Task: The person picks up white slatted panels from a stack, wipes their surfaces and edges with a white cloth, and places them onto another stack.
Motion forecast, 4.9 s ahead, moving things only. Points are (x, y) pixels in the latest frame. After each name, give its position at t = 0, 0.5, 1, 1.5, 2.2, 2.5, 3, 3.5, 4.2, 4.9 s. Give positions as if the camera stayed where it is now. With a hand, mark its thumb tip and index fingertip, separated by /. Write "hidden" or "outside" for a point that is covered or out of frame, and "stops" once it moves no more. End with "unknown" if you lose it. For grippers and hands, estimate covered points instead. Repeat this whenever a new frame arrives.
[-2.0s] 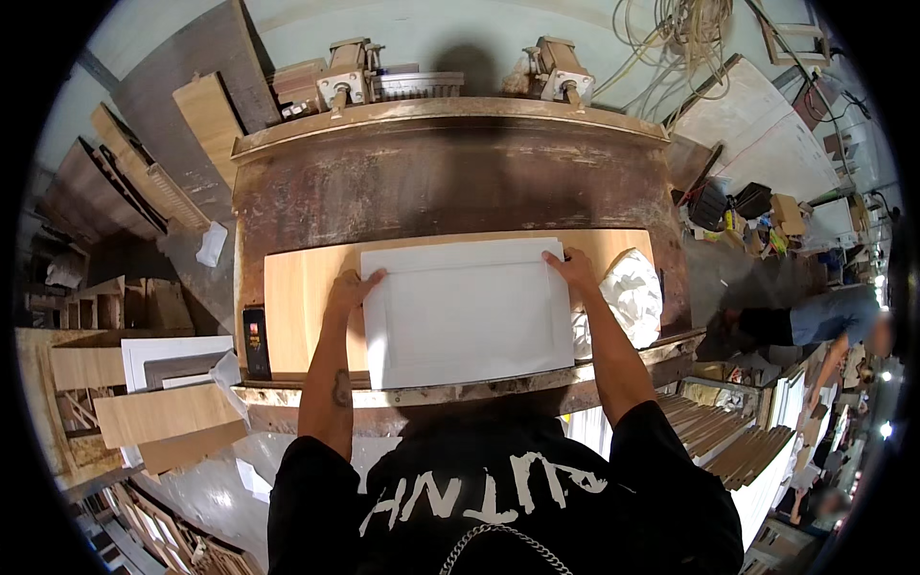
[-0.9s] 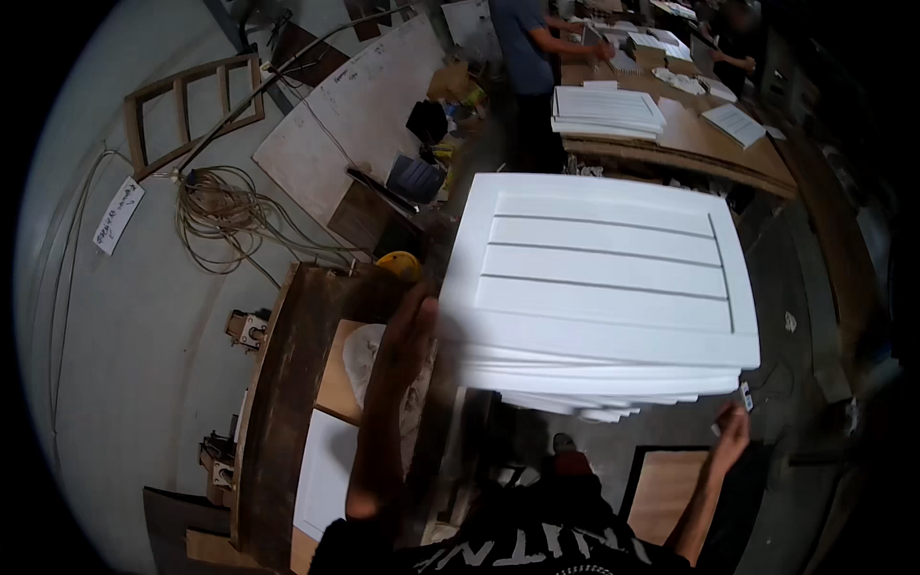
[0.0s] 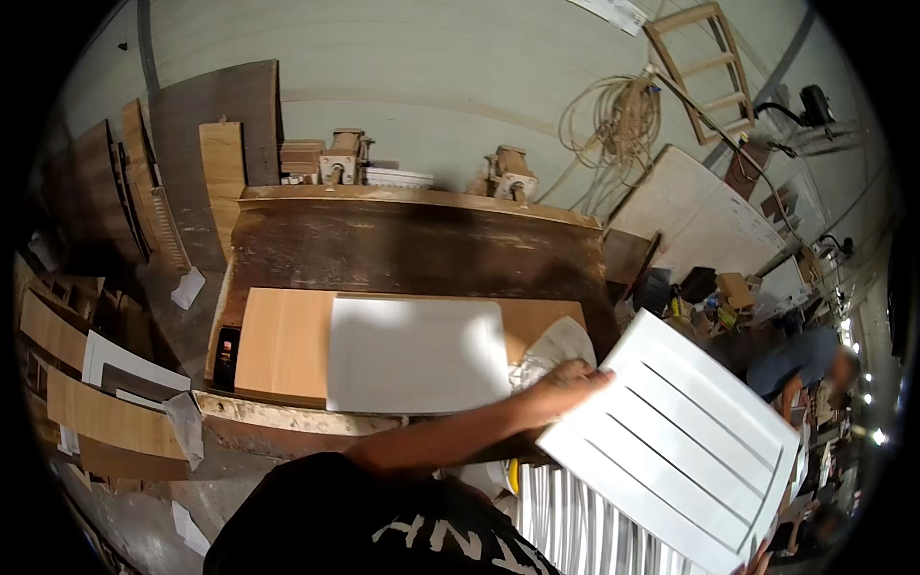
white slatted panel: (678, 438) (454, 341) (412, 373) (429, 354) stops
white cloth: (558, 349) (558, 349) (562, 358) (563, 327) (512, 226) (471, 216) (463, 146) (484, 108) (413, 284) (416, 283)
left hand: (613, 379)/(601, 395) (345, 323)/(346, 325) (312, 365)/(300, 365) (543, 294)/(542, 291) (476, 127)/(510, 106) (396, 123)/(383, 106) outside (306, 32)/(298, 0) (287, 371)/(300, 355) (291, 383)/(295, 374)
right hand: outside/(768, 562) (572, 382)/(576, 374) (566, 374)/(574, 372) (589, 284)/(590, 280) (625, 233)/(624, 213) (653, 194)/(653, 180) (643, 53)/(648, 46) (674, 84)/(681, 66) (546, 377)/(530, 361) (541, 391)/(535, 379)

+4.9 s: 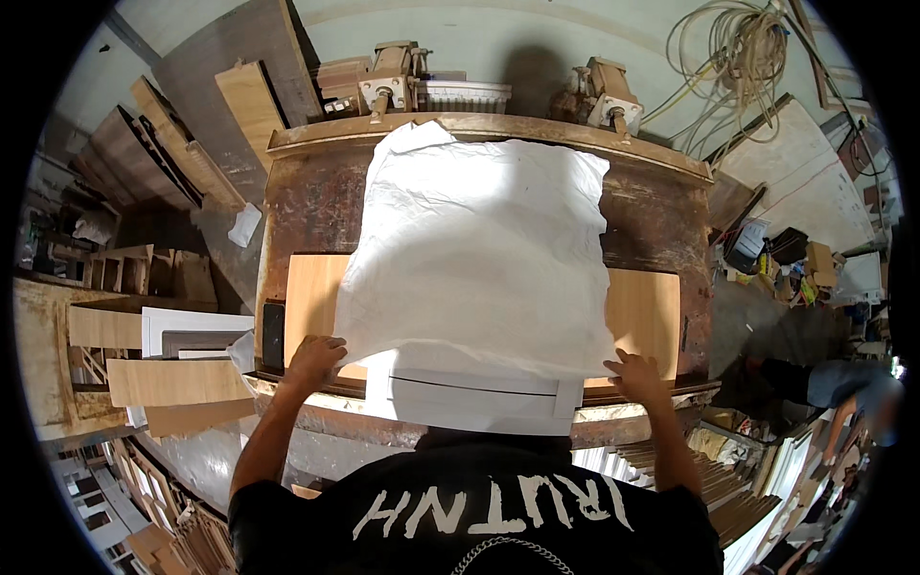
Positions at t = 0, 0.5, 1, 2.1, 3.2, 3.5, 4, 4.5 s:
white slatted panel: (471, 398) (474, 400) (473, 445) (466, 414) (476, 360) stops
white slatted panel: outside outside outside outside outside outside (727, 539) (545, 282)
left hand: (337, 371)/(341, 360) (392, 396)/(374, 383) (359, 432)/(338, 436) (364, 415)/(353, 406) (565, 401)/(569, 383) (719, 521)/(731, 461) (698, 446)/(701, 420) (334, 227)/(341, 228)
right hand: (612, 381)/(608, 364) (566, 406)/(586, 393) (598, 437)/(612, 446) (565, 442)/(575, 420) (600, 541)/(612, 536) outside outside (733, 384)/(734, 349)

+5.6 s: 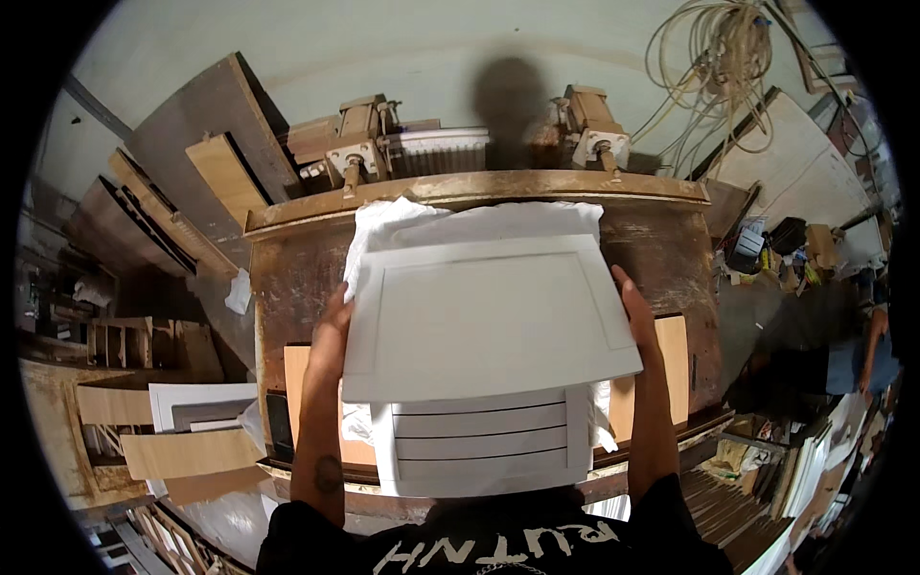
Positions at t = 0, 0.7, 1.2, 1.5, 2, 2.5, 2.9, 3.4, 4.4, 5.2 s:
white slatted panel: (489, 316) (474, 272) (474, 275) (475, 277) (475, 277) (474, 277) (474, 279) (473, 278) (472, 282) (475, 236)
left hand: (354, 299)/(355, 288) (403, 274)/(378, 259) (400, 286)/(387, 266) (400, 287)/(387, 266) (399, 285)/(377, 267) (401, 285)/(380, 267) (402, 286)/(380, 267) (400, 286)/(379, 267) (408, 308)/(379, 290) (359, 277)/(357, 263)
right hand: (615, 285)/(607, 271) (554, 259)/(578, 240) (557, 268)/(567, 246) (557, 271)/(567, 249) (556, 269)/(566, 248) (557, 269)/(566, 245) (558, 269)/(567, 245) (557, 270)/(567, 246) (562, 290)/(575, 266) (648, 255)/(641, 237)

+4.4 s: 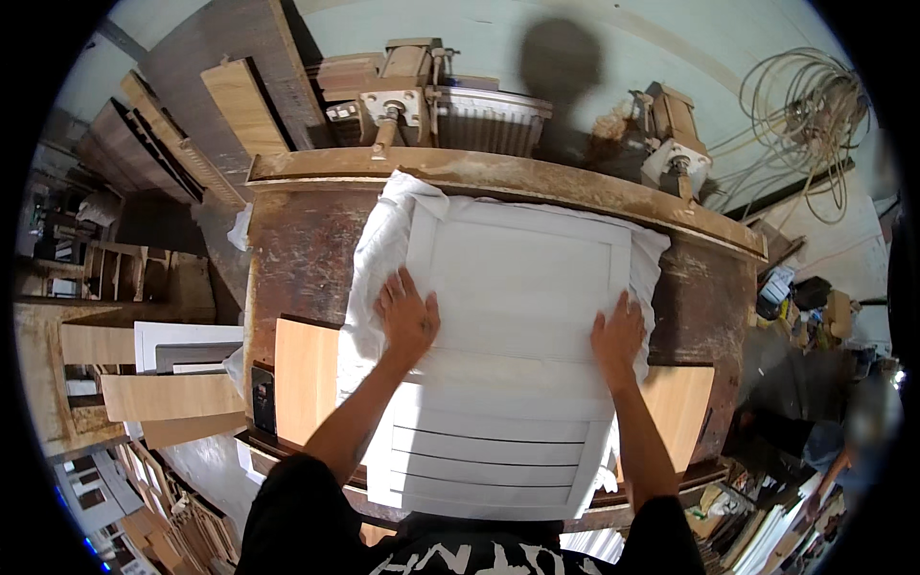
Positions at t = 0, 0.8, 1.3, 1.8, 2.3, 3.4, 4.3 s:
white slatted panel: (515, 287) (559, 252) outside outside outside outside (405, 524)
left hand: (431, 297)/(400, 270) (385, 287)/(383, 257) outside/(188, 566) unknown
right hand: (606, 313)/(627, 290) (727, 327)/(717, 294) (756, 473)/(778, 410) (769, 447)/(777, 406) (748, 505)/(762, 470) unknown

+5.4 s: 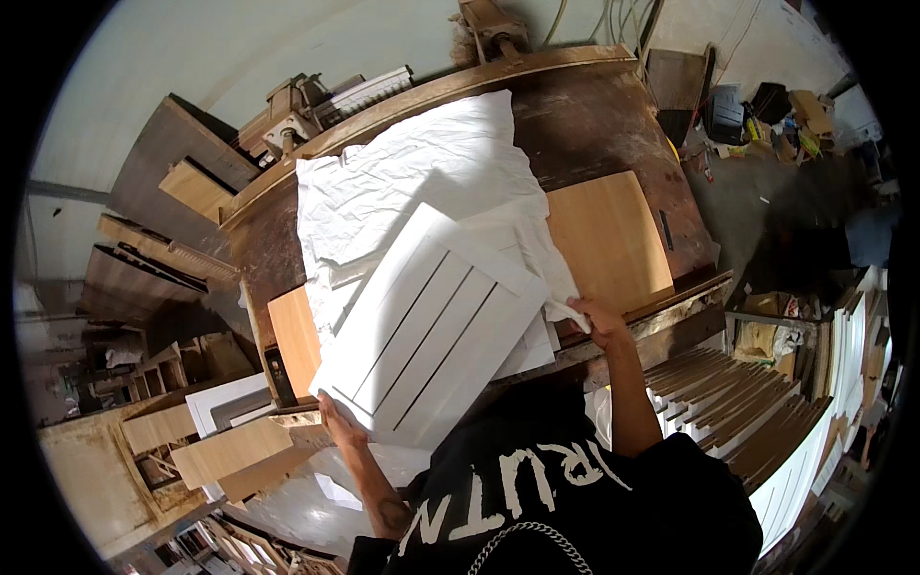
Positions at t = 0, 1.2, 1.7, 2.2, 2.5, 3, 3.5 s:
white cloth: (424, 194) (447, 176) (450, 166) (456, 153) stops
white slatted panel: (428, 328) (440, 296) (438, 292) stops
left hand: (319, 397)/(325, 387) (309, 287)/(316, 296) (304, 260)/(303, 268) (303, 234)/(298, 237) (305, 232)/(298, 234) (310, 229)/(300, 233) (303, 243)/(302, 250)
right hand: (568, 303)/(563, 304) (570, 283)/(573, 303) (571, 286)/(568, 290) (563, 290)/(557, 291) (553, 291)/(553, 292) (548, 300)/(555, 302) (550, 298)/(548, 294)

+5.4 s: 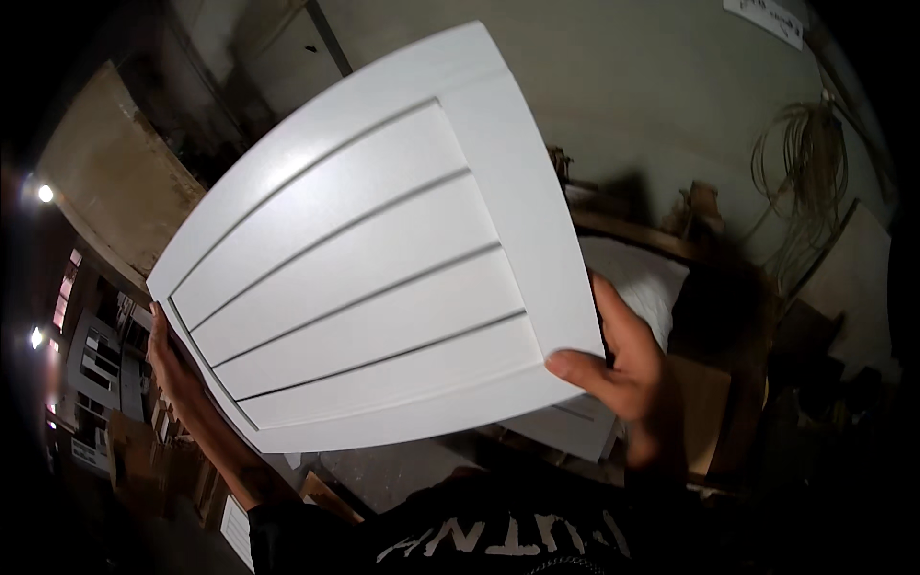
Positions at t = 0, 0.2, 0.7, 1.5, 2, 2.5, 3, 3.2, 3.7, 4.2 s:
white slatted panel: (367, 266) (380, 253) (420, 312) (566, 282) (547, 380) (537, 395) (534, 391) (527, 388) (546, 402) (754, 562)
left hand: (151, 313)/(161, 298) (157, 316)/(171, 294) (188, 302)/(217, 287) (462, 176)/(475, 191) (472, 341)/(468, 335) (457, 355)/(459, 365) (461, 354)/(449, 362) (453, 344)/(448, 347) (461, 363)/(473, 356) (563, 419)/(576, 384)
right hand: (556, 360)/(554, 265) (587, 354)/(578, 266) (671, 335)/(667, 308) (725, 340)/(710, 334) (630, 425)/(637, 429) (636, 436)/(644, 439) (615, 415)/(628, 419) (611, 410)/(628, 419) (667, 424)/(663, 428) (690, 480)/(670, 467)

